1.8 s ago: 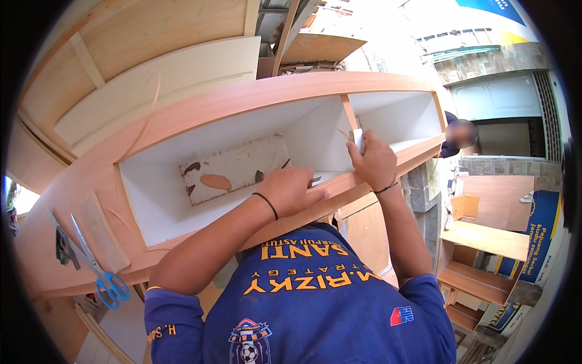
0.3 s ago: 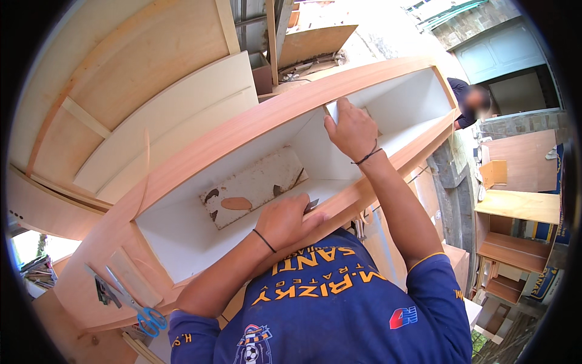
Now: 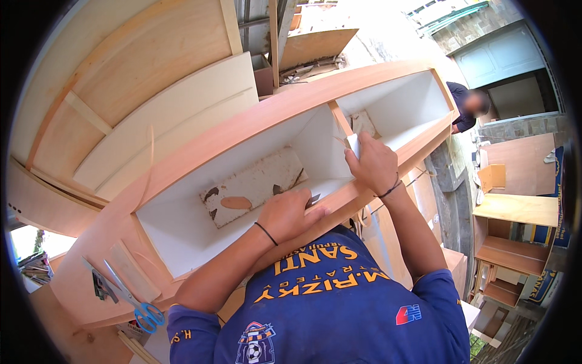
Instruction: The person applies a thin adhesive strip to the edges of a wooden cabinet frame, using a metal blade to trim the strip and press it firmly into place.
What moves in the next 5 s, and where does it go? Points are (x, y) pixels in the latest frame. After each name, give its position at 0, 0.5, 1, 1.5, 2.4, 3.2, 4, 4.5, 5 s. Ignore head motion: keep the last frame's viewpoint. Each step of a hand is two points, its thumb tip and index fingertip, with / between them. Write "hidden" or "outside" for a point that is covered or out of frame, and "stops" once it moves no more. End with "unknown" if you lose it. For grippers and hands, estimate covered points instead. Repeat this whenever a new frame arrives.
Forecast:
small white-sided wooden block: (353, 145) (346, 133) (350, 142) (333, 110) (397, 145) (397, 148) (388, 147) (296, 204) (120, 292)
flat metal cutter blade: (313, 200) (312, 204) (314, 203) (313, 205) hidden (311, 116) (325, 128) (212, 282) (255, 326)
left hand: (325, 211)/(305, 208) (324, 212)/(304, 209) (326, 214)/(306, 211) (325, 215)/(305, 209) (323, 127)/(321, 126) (328, 119)/(318, 110) (339, 124)/(338, 122) (206, 278)/(217, 258) (226, 334)/(226, 310)
right hand: (350, 151)/(361, 147) (341, 139)/(353, 135) (348, 149)/(361, 146) (330, 117)/(343, 113) (371, 151)/(378, 141) (368, 155)/(378, 141) (367, 149)/(377, 138) (301, 181)/(293, 166) (118, 269)/(124, 262)

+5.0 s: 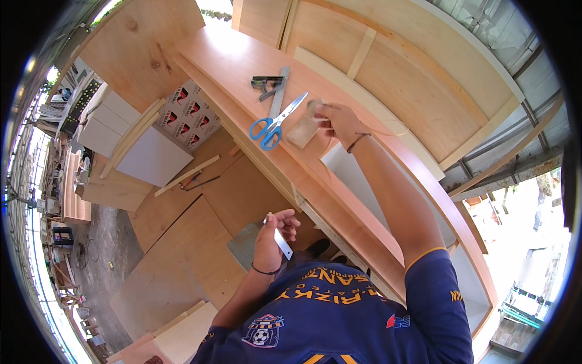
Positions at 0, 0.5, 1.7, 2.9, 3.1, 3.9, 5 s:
small white-sided wooden block: (315, 108) (300, 88) stops
flat metal cutter blade: (281, 242) (324, 224) (376, 192) (341, 149) (337, 146) (325, 148) (326, 149)
left hand: (268, 213)/(292, 212) (304, 189)/(331, 178) (326, 143)/(318, 140) (315, 137)/(312, 120) (318, 132)/(313, 121) (328, 138)/(312, 119) (328, 134)/(312, 110)
right hand: (317, 107)/(316, 113) (338, 213)/(329, 211) (373, 196)/(377, 194) (344, 158)/(341, 156) (339, 156)/(338, 155) (329, 158)/(330, 164) (329, 162)/(327, 169)

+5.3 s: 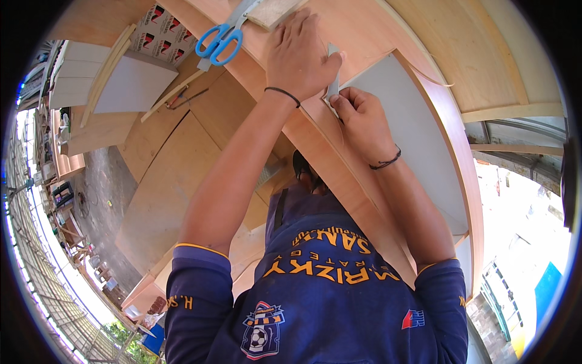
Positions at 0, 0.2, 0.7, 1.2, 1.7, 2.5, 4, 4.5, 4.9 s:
flat metal cutter blade: (333, 78) (326, 78) (339, 71) (366, 85) (355, 95) (323, 90) (339, 86) (352, 95) (343, 99)
left hand: (338, 53)/(312, 16) (331, 49)/(308, 14) (334, 45)/(308, 12) (328, 63)/(295, 35) (323, 120)/(299, 94) (318, 69)/(281, 34) (337, 110)/(275, 75) (328, 114)/(292, 87) (323, 112)/(290, 88)
right hand: (334, 96)/(333, 106) (331, 95)/(331, 103) (342, 90)/(339, 102) (377, 107)/(378, 120) (364, 116)/(367, 129) (336, 106)/(338, 114) (341, 102)/(349, 109) (343, 105)/(348, 112) (337, 97)/(343, 104)

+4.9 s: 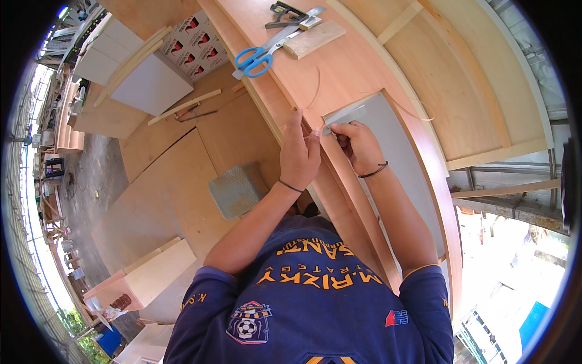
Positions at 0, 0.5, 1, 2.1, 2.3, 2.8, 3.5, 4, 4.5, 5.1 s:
flat metal cutter blade: (338, 126) (343, 117) (337, 125) (340, 124) (340, 124) (338, 122) (332, 118) (327, 117) (337, 123) (334, 125)
left hand: (321, 133)/(298, 111) (326, 129)/(294, 107) (330, 132)/(289, 109) (319, 129)/(297, 115) (318, 127)/(296, 115) (314, 125)/(295, 116) (314, 122)/(290, 113) (313, 123)/(291, 117) (329, 133)/(292, 112) (328, 131)/(297, 117)
right hand: (334, 124)/(338, 131) (347, 116)/(348, 125) (345, 119)/(346, 128) (339, 123)/(339, 138) (338, 123)/(338, 137) (335, 121)/(337, 136) (331, 116)/(333, 129) (331, 117)/(335, 132) (345, 118)/(345, 131) (344, 118)/(345, 131)

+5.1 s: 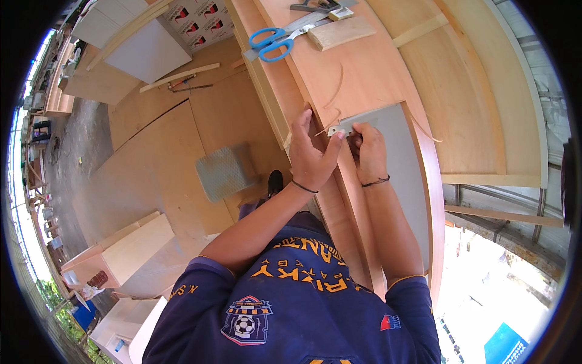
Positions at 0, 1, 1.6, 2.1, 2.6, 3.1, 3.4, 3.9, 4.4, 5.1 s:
flat metal cutter blade: (346, 127) (360, 120) (398, 178) (396, 157) (387, 142) (385, 135) (384, 129) (384, 117) (385, 116) (388, 110)
long thin curled strip of edging: (424, 132) (424, 132) (424, 132) (424, 132) (431, 139) (432, 124) (418, 87) (415, 55) (409, 60) (406, 58)
left hand: (338, 133)/(308, 112) (336, 126)/(306, 104) (375, 92)/(373, 83) (380, 84)/(378, 80) (411, 125)/(410, 111) (414, 122)/(409, 111) (416, 88)/(411, 85) (408, 71)/(401, 70) (406, 67)/(399, 70) (403, 63)/(396, 66)
right hand: (357, 122)/(356, 135) (372, 121)/(366, 133) (402, 177)/(401, 174) (398, 156)/(394, 155) (390, 139)/(382, 139) (388, 132)/(379, 136) (384, 127)/(376, 138) (386, 116)/(377, 123) (387, 113)/(379, 121) (391, 106)/(381, 111)

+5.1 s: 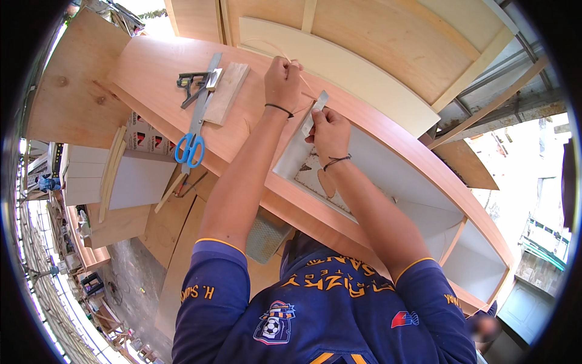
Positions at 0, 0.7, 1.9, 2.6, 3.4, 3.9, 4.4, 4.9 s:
flat metal cutter blade: (316, 112) (315, 109) (334, 122) (323, 107) (314, 105) stops
long thin curled strip of edging: (288, 58) (281, 56) (288, 103) (293, 101) (295, 103) stops
left hand: (294, 62)/(292, 70) (285, 59)/(284, 66) (287, 100)/(285, 97) (289, 98)/(287, 97) (291, 98)/(288, 97) (293, 102)/(288, 99) (305, 110)/(283, 79) (304, 110)/(283, 78)
right hand: (315, 107)/(310, 118) (314, 106)/(311, 117) (329, 129)/(328, 126) (337, 117)/(328, 111) (329, 112)/(327, 112) (326, 111)/(326, 110) (323, 111)/(325, 110) (320, 112)/(324, 111)

